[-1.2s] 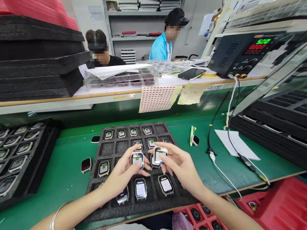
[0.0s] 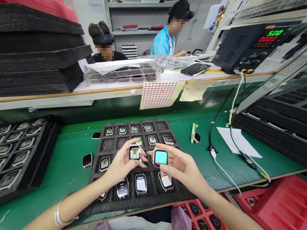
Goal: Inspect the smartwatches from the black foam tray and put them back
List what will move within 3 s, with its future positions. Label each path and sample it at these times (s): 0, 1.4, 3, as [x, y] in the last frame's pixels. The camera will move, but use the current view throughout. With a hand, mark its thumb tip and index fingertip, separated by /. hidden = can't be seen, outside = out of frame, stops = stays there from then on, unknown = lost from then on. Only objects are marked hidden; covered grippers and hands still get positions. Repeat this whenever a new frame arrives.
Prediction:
left hand: [143, 158]/[141, 139] [140, 163]/[137, 158] [139, 152]/[143, 143]
right hand: [161, 164]/[155, 144] [156, 162]/[155, 155] [163, 153]/[155, 144]

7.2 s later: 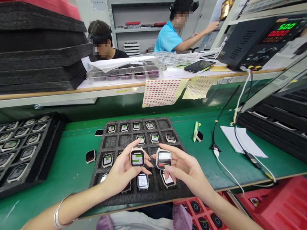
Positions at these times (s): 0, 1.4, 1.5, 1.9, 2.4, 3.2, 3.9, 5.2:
silver smartwatch: [137, 158] [136, 159] [137, 158] [137, 158] [140, 156] [137, 144] stops
silver smartwatch: [164, 158] [161, 164] [161, 163] [160, 163] [159, 155] [153, 143] stops
silver smartwatch: [104, 179] [104, 179] [104, 179] [104, 179] [104, 179] [108, 167] [105, 156] [135, 158]
silver smartwatch: hidden hidden hidden hidden hidden [179, 154] [176, 164] [157, 156]
left hand: [145, 163]/[143, 138] [143, 157]/[144, 142] [145, 162]/[144, 140] [148, 166]/[141, 137] [146, 165]/[147, 145] [103, 172]/[111, 166] [108, 163]/[113, 151] [141, 166]/[143, 149]
right hand: [165, 164]/[159, 145] [164, 165]/[156, 151] [163, 169]/[156, 148] [160, 174]/[155, 148] [159, 170]/[154, 153] [178, 161]/[176, 157] [178, 169]/[172, 160] [155, 166]/[153, 141]

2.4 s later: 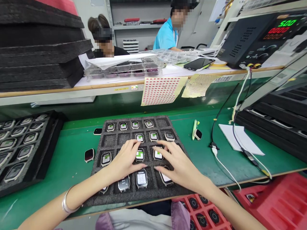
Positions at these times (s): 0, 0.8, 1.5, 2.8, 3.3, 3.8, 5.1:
silver smartwatch: [139, 155] [137, 144] stops
silver smartwatch: [158, 153] [153, 142] stops
silver smartwatch: [103, 187] [107, 166] [105, 155] [135, 156] [134, 151] [133, 154] [134, 156]
silver smartwatch: hidden [178, 152] [175, 162] [156, 155] [156, 152] [158, 156] [159, 158]
left hand: [144, 163]/[146, 143] [102, 171]/[110, 165] [106, 162]/[111, 150] [139, 164]/[142, 147] [139, 165]/[140, 142] [137, 150]/[141, 142] [138, 159]/[140, 143]
right hand: [158, 168]/[153, 152] [177, 159]/[175, 155] [177, 167]/[171, 158] [153, 164]/[152, 140] [155, 161]/[154, 142] [158, 149]/[155, 146] [159, 155]/[153, 144]

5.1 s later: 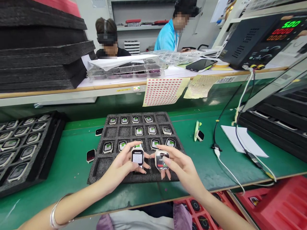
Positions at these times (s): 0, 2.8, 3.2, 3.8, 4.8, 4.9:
silver smartwatch: [137, 158] hidden [100, 155] [138, 155] [134, 151] [133, 151]
silver smartwatch: [162, 160] [216, 168] [170, 154] [167, 155] [168, 161] [167, 161]
right hand: [162, 157]/[156, 146] [214, 197]/[198, 144] [169, 162]/[165, 140] [165, 154]/[161, 142] [169, 158]/[161, 145] [168, 163]/[161, 144]

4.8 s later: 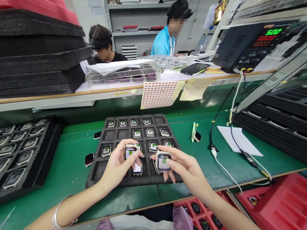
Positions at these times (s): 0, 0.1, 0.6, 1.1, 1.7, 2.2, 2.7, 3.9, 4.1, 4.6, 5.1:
silver smartwatch: [131, 153] [130, 153] [129, 156] [106, 167] [101, 169] [101, 172] [101, 179] stops
silver smartwatch: [164, 162] [163, 162] [165, 162] [177, 166] [178, 166] stops
silver smartwatch: [121, 169] [121, 169] [121, 169] [121, 169] [121, 169] [122, 169] [129, 156] [134, 155] [136, 157] [136, 157] [135, 159]
silver smartwatch: [158, 166] [158, 166] [158, 166] [158, 166] [157, 163] [162, 163] [159, 153] [159, 155] [159, 154] [159, 157] [160, 159]
left hand: [138, 150]/[137, 143] [137, 149]/[137, 143] [138, 161]/[134, 139] [110, 172]/[112, 154] [107, 173]/[110, 160] [121, 173]/[123, 167] [132, 166]/[133, 149] [136, 170]/[140, 146] [137, 153]/[144, 146] [142, 166]/[142, 145] [141, 161]/[143, 147]
right hand: [165, 159]/[158, 147] [164, 164]/[157, 145] [163, 173]/[158, 146] [177, 171]/[170, 155] [161, 170]/[155, 159] [166, 171]/[160, 156] [160, 162]/[156, 144] [156, 165]/[154, 145] [158, 162]/[155, 144] [160, 160]/[154, 146] [161, 162]/[154, 147]

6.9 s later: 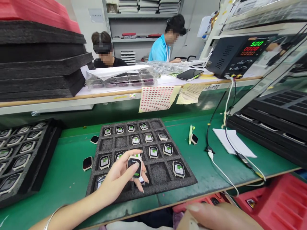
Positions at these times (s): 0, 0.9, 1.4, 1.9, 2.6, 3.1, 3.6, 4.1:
silver smartwatch: [134, 167] hidden hidden [102, 160] [135, 162] [135, 161] stops
silver smartwatch: hidden hidden hidden [153, 158] [156, 161] [156, 162] [158, 164] [157, 165]

